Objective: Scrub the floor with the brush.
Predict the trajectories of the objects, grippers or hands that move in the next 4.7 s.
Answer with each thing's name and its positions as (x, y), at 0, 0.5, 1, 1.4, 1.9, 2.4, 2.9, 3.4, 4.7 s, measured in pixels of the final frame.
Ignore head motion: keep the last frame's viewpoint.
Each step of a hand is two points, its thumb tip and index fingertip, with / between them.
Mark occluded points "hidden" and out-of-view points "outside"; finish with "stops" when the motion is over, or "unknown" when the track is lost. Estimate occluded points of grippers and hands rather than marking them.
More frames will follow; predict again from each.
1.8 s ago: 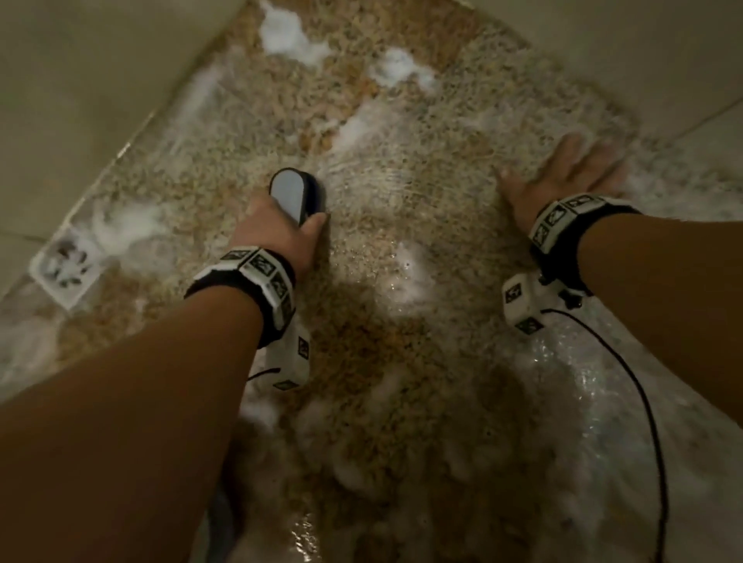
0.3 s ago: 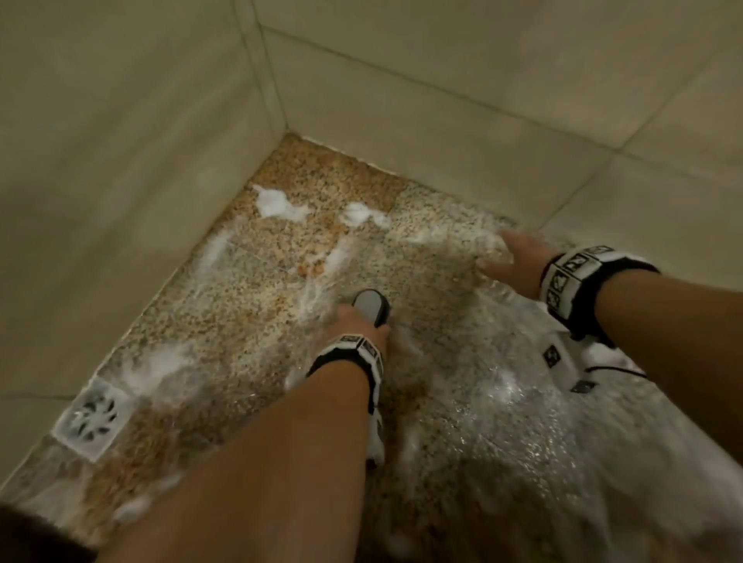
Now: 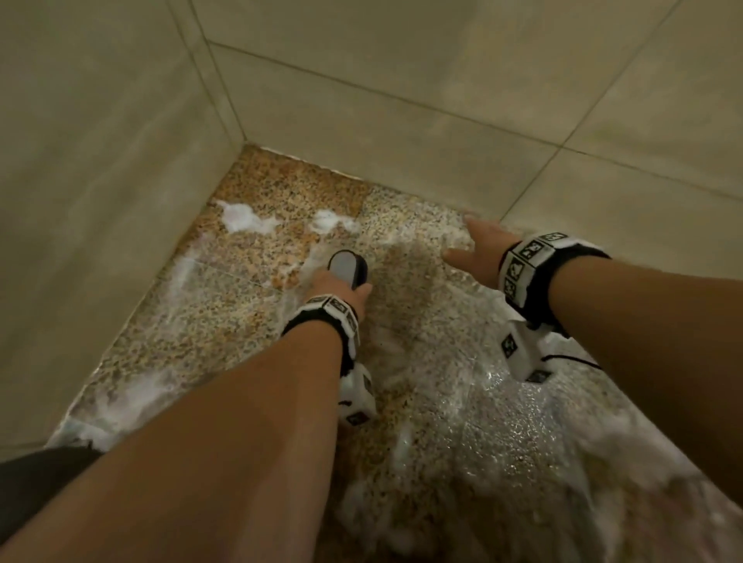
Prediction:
grey and black scrub brush: (346, 272) (355, 300) (351, 293) (233, 281) (220, 291) (256, 271) (187, 275) (220, 282) (179, 260)
left hand: (366, 285)/(319, 279) (370, 318)/(339, 305) (365, 306)/(324, 287) (256, 287)/(219, 297) (238, 297)/(193, 299) (277, 279)/(228, 277) (215, 283)/(167, 286) (236, 291)/(194, 293) (202, 265)/(160, 271)
right hand: (441, 249)/(466, 213) (449, 284)/(475, 250) (408, 271)/(428, 240) (355, 260)/(373, 227) (344, 292)/(362, 234) (350, 286)/(361, 235) (364, 283)/(378, 231) stops

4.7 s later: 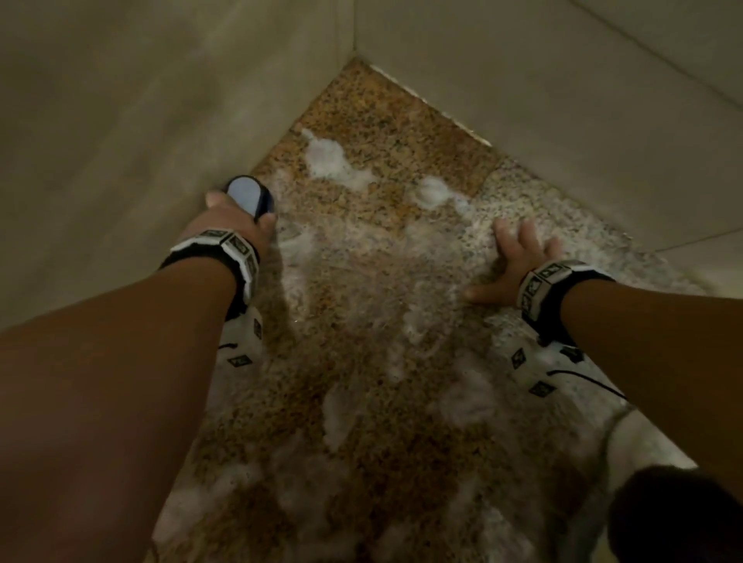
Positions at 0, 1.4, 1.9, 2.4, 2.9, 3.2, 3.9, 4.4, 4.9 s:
grey and black scrub brush: (246, 200) (211, 389) (350, 375) (399, 372) (375, 254) (441, 272) (459, 179) (408, 131) (463, 132)
left hand: (272, 214)/(220, 208) (235, 386)/(182, 418) (377, 390)/(339, 392) (412, 400)/(374, 371) (390, 277)/(344, 245) (451, 295)/(418, 278) (473, 205)/(442, 188) (427, 156)/(378, 139) (474, 155)/(431, 127)
right hand: (459, 296)/(495, 224) (458, 301)/(496, 221) (457, 301)/(495, 224) (461, 301)/(492, 226) (472, 298)/(495, 228) (476, 305)/(492, 222) (467, 301)/(491, 224) (469, 298)/(491, 226) (469, 306)/(488, 224)

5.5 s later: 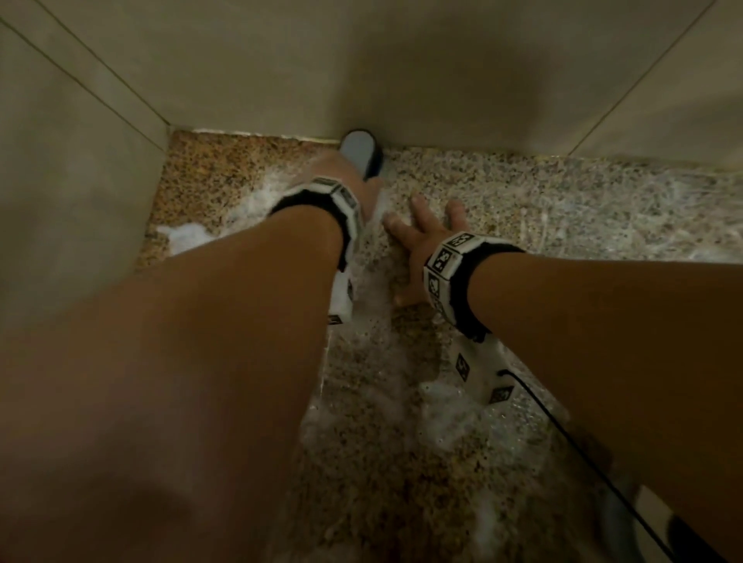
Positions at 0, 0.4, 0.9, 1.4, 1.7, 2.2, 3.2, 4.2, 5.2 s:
grey and black scrub brush: (358, 156) (337, 204) (271, 264) (219, 392) (207, 389) (204, 384) (135, 300) (316, 184) (323, 234)
left hand: (379, 174)/(334, 162) (359, 228)/(306, 213) (299, 281)/(247, 288) (250, 390)/(214, 431) (242, 379)/(215, 426) (235, 372)/(208, 422) (160, 290)/(118, 325) (331, 199)/(290, 201) (349, 248)/(300, 255)
right hand: (398, 296)/(392, 221) (417, 301)/(393, 235) (422, 230)/(430, 213) (263, 309)/(289, 287) (229, 308)/(281, 300) (230, 306)/(278, 301) (325, 285)/(266, 209) (388, 198)/(363, 168) (363, 166)/(351, 155)

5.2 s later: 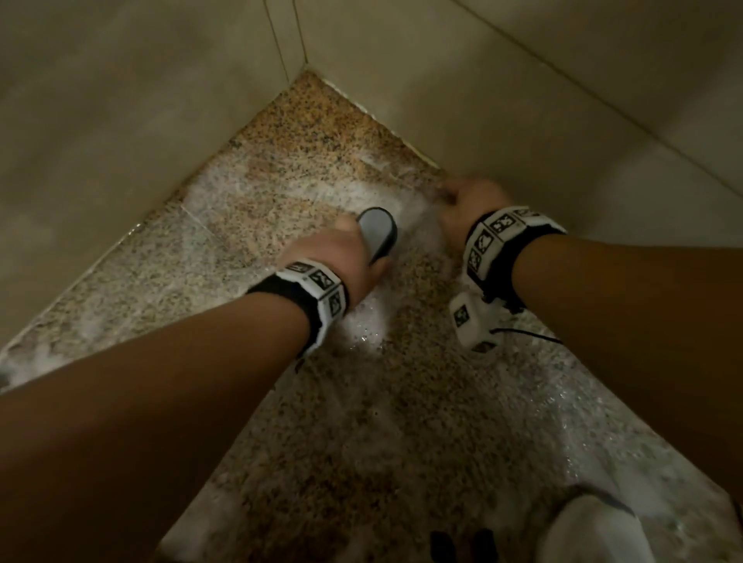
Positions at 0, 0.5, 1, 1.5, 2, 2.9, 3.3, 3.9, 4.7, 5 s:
grey and black scrub brush: (374, 234) (429, 210) (360, 136) (367, 141) (415, 160) (424, 165) (330, 101) (373, 127) (345, 108) (281, 100)
left hand: (387, 260)/(343, 239) (432, 232)/(398, 215) (371, 160)/(325, 128) (382, 169)/(338, 148) (423, 177)/(385, 157) (409, 183)/(389, 157) (344, 120)/(300, 105) (378, 152)/(345, 126) (356, 125)/(318, 104) (296, 119)/(247, 108)
right hand: (442, 200)/(438, 184) (480, 225)/(483, 238) (442, 237)/(443, 210) (413, 228)/(422, 207) (432, 225)/(431, 219) (420, 211)/(426, 217) (370, 254)/(383, 168) (368, 252)/(384, 162) (371, 252)/(398, 173) (371, 254)/(397, 175)

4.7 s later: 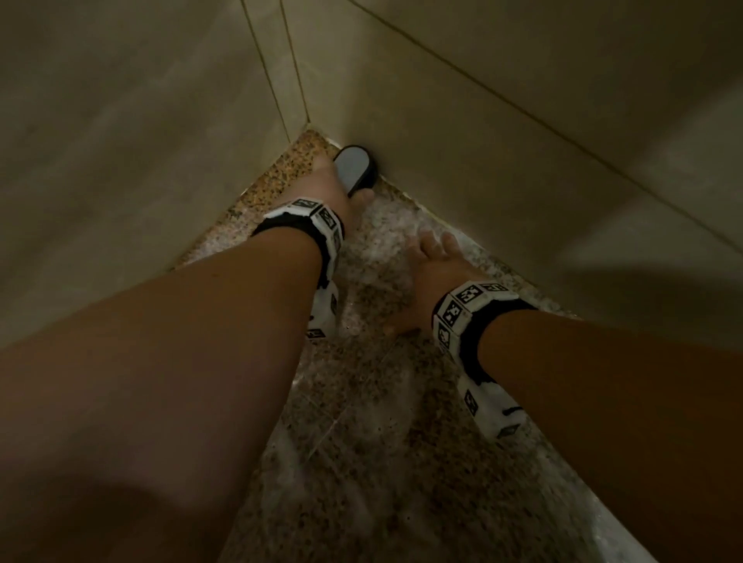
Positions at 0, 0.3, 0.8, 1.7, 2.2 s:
grey and black scrub brush: (353, 171) (284, 166) (178, 277) (203, 250) (278, 174)
left hand: (366, 189)/(323, 166) (301, 185)/(247, 174) (203, 291)/(143, 301) (223, 265)/(181, 267) (269, 187)/(249, 177)
right hand: (390, 329)/(413, 237) (390, 330)/(411, 238) (357, 310)/(367, 251) (334, 318)/(355, 236) (349, 315)/(355, 227)

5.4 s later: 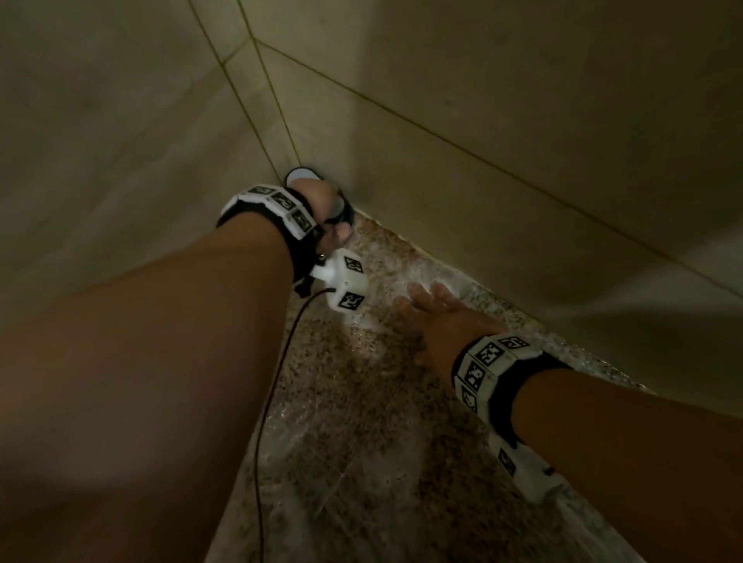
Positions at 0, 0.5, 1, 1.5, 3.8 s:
grey and black scrub brush: (320, 195) (327, 197) (404, 246) (360, 220) (158, 492)
left hand: (333, 192)/(339, 209) (329, 203)/(344, 212) (406, 252)/(411, 275) (362, 223)/(370, 250) outside
right hand: (426, 353)/(398, 298) (431, 344)/(399, 297) (419, 334)/(413, 295) (426, 353)/(398, 296) (126, 520)/(141, 445)

